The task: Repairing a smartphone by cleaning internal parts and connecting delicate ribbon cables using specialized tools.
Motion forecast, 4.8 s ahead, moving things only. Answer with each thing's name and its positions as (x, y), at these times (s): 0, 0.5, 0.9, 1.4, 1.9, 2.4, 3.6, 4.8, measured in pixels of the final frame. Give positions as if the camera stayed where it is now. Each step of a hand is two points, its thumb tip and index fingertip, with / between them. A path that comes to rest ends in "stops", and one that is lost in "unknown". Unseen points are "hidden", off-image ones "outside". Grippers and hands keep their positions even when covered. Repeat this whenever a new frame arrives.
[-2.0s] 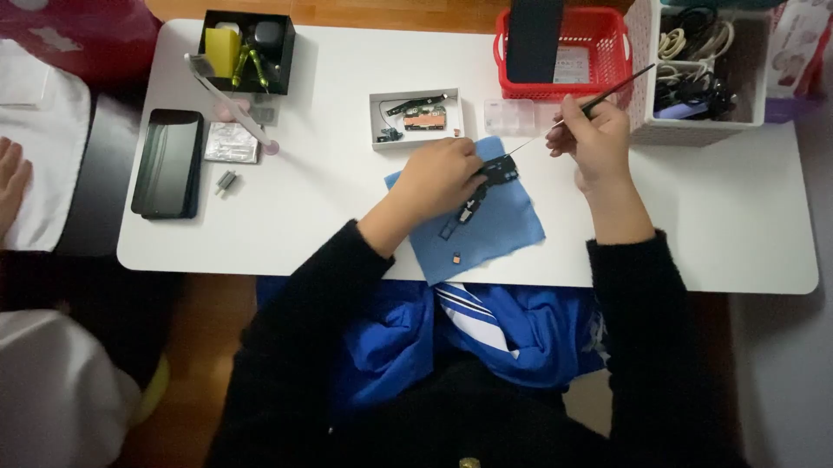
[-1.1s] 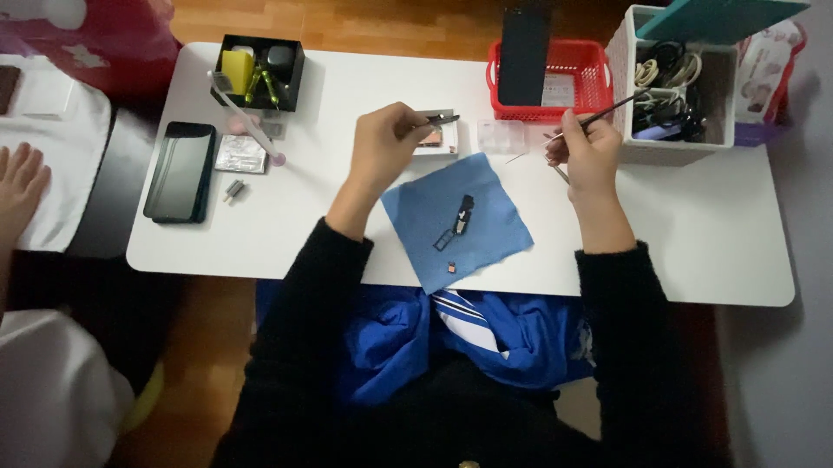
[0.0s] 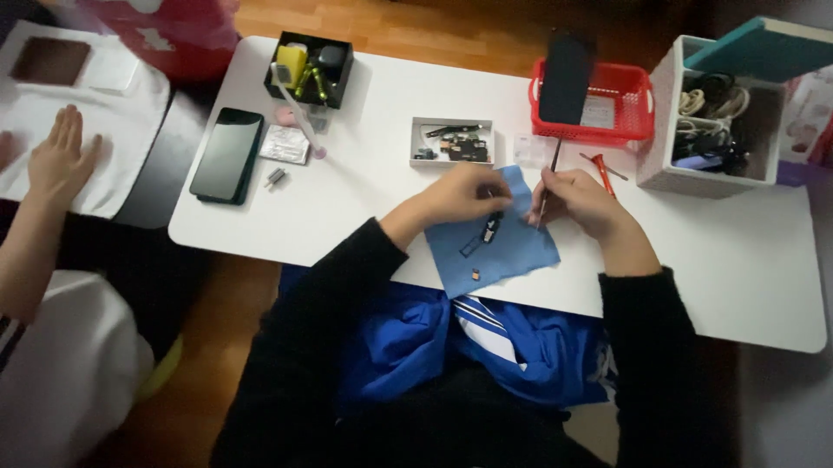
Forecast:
long dark-handled fine-tipped tool: (551, 174) (551, 175) (551, 175) (554, 175) (584, 156) stops
narrow black phone speaker module: (491, 227) (491, 227) (489, 227) (497, 198) stops
left hand: (510, 203)/(512, 194) (504, 223)/(510, 204) (504, 215)/(512, 190) (504, 180)/(511, 163) (499, 209)/(515, 184) (497, 208)/(515, 187) stops
right hand: (536, 166)/(531, 205) (534, 169)/(532, 209) (533, 169)/(531, 208) (535, 167)/(529, 205) (567, 143)/(554, 167) (557, 149)/(547, 171) stops

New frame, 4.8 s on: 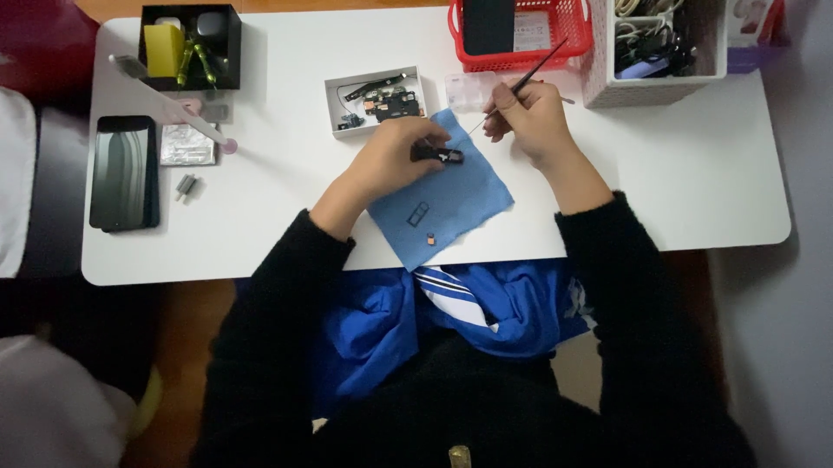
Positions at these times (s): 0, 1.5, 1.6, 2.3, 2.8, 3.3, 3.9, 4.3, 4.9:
long dark-handled fine-tipped tool: (517, 87) (536, 84) (536, 85) (530, 88) (539, 85) (541, 87) (537, 87) (531, 89) (530, 89)
narrow black phone speaker module: (440, 155) (438, 107) (438, 106) (437, 105) (437, 103) (437, 104) (441, 110) stops
left hand: (442, 168)/(448, 142) (439, 118)/(427, 101) (439, 117)/(427, 101) (439, 117)/(426, 100) (438, 114)/(424, 99) (436, 114)/(426, 100) (441, 120)/(430, 103) stops
right hand: (493, 84)/(486, 109) (531, 74)/(499, 87) (532, 76)/(498, 87) (530, 74)/(499, 88) (535, 78)/(504, 85) (530, 82)/(504, 88) (523, 82)/(496, 94) stops

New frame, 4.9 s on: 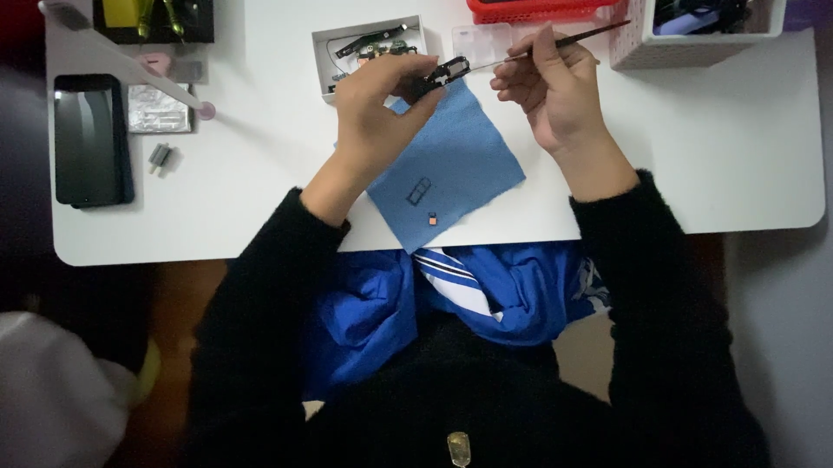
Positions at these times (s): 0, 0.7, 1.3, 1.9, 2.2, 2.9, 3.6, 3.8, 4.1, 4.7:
long dark-handled fine-tipped tool: (552, 45) (550, 46) (548, 47) (548, 45) (555, 47) (557, 51) (546, 66) stops
narrow black phone speaker module: (442, 74) (442, 83) (442, 95) (453, 92) (452, 81) (448, 73) (441, 81) stops
left hand: (442, 90)/(434, 63) (443, 96)/(439, 69) (444, 107)/(448, 75) (446, 94)/(451, 70) (441, 86)/(444, 62) (440, 78)/(436, 69) (423, 81)/(413, 95) (421, 82)/(408, 100) stops
right hand: (546, 32)/(512, 54) (536, 32)/(506, 58) (530, 41)/(502, 60) (553, 25)/(519, 52) (546, 32)/(516, 59) (543, 46)/(512, 54) (535, 67)/(502, 68) stops

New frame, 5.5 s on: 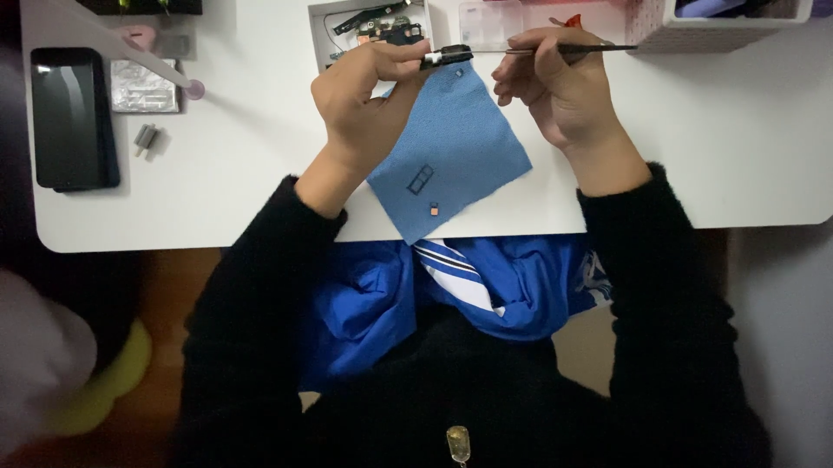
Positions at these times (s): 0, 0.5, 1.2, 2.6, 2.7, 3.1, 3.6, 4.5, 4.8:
long dark-handled fine-tipped tool: (554, 49) (554, 49) (567, 38) (595, 9) (596, 7) (601, 4) (540, 33) (532, 36) (545, 33)
narrow black phone speaker module: (442, 57) (442, 56) (446, 62) (455, 124) (455, 124) (455, 124) (450, 133) stops
left hand: (430, 60)/(410, 75) (428, 59)/(406, 78) (427, 65)/(415, 87) (450, 92)/(454, 88) (447, 84)/(458, 68) (439, 84)/(439, 88) (443, 144)/(438, 122) (440, 135)/(437, 113) (435, 122)/(432, 124)
right hand: (547, 49)/(513, 49) (545, 49)/(512, 48) (565, 34)/(526, 45) outside/(545, 23) outside/(547, 20) outside/(550, 25) (520, 22)/(503, 69) (512, 23)/(498, 63) (545, 7)/(513, 57)

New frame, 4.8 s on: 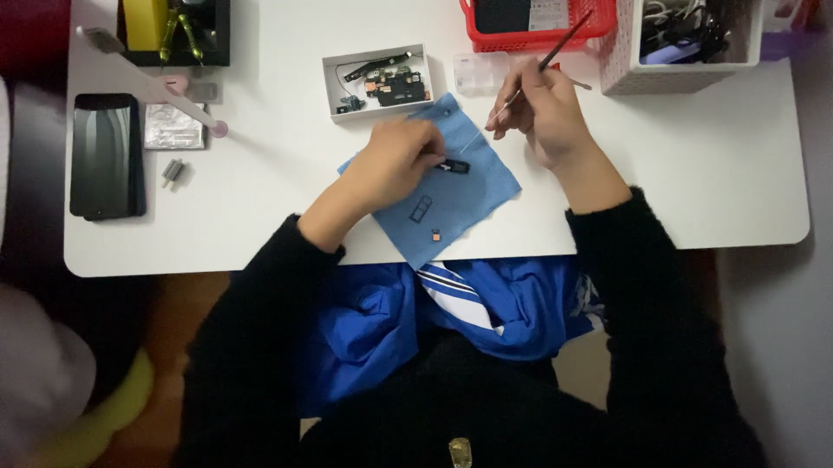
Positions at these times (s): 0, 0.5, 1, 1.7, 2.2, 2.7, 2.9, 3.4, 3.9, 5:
long dark-handled fine-tipped tool: (528, 79) (589, 93) (511, 194) (498, 188) (499, 187) (529, 157) (539, 136) (549, 101) (546, 95) (552, 123)
narrow black phone speaker module: (446, 165) (435, 120) (429, 110) (433, 107) (434, 107) (437, 107) (440, 110) (444, 118) (444, 120) (442, 107)
left hand: (435, 155)/(432, 157) (422, 111)/(432, 112) (416, 106)/(423, 101) (417, 111)/(422, 103) (418, 112)/(422, 104) (420, 115)/(425, 106) (422, 118)/(427, 109) (428, 120)/(433, 110) (427, 121)/(432, 114) (422, 114)/(428, 102)
right hand: (527, 58)/(502, 99) (540, 95)/(516, 98) (465, 169)/(463, 150) (461, 165)/(461, 146) (457, 163)/(462, 146) (488, 142)/(470, 132) (496, 123)/(475, 126) (507, 101)/(485, 117) (512, 102)/(490, 120) (506, 115)/(482, 117)

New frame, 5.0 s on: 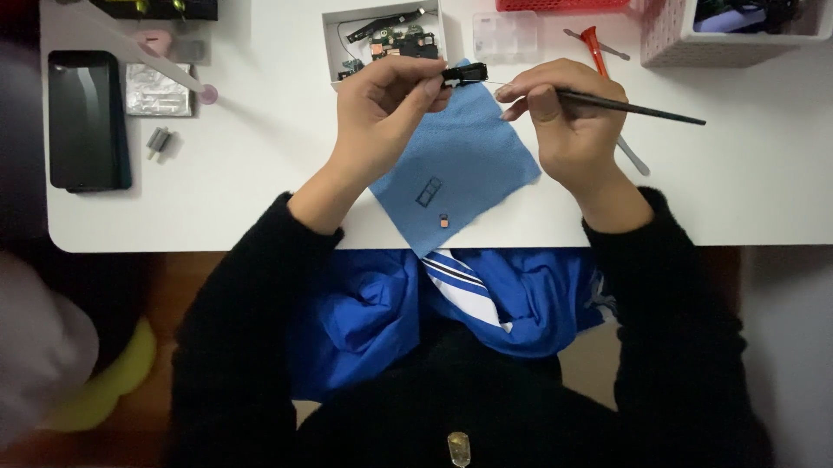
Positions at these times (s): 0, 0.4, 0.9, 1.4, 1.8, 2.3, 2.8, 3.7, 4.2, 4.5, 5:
long dark-handled fine-tipped tool: (588, 100) (583, 96) (587, 69) (576, 61) (583, 59) (590, 78) (546, 135) (567, 136) (577, 120) (582, 117) (592, 110)
narrow black phone speaker module: (458, 75) (461, 89) (465, 103) (470, 117) (468, 111) (466, 102) (460, 100) stops
left hand: (434, 84)/(441, 69) (440, 90)/(451, 80) (446, 95)/(455, 88) (454, 107)/(462, 95) (451, 103)/(461, 88) (449, 99)/(457, 87) (450, 103)/(451, 93) (444, 94)/(445, 84) stops
right hand: (535, 89)/(505, 89) (528, 90)/(500, 97) (528, 75)/(508, 100) (535, 65)/(512, 92) (545, 62)/(522, 86) (532, 77)/(510, 91) (504, 124)/(491, 117) (513, 124)/(498, 116) (519, 110)/(500, 112) (525, 104)/(504, 111) (529, 99)/(506, 107)

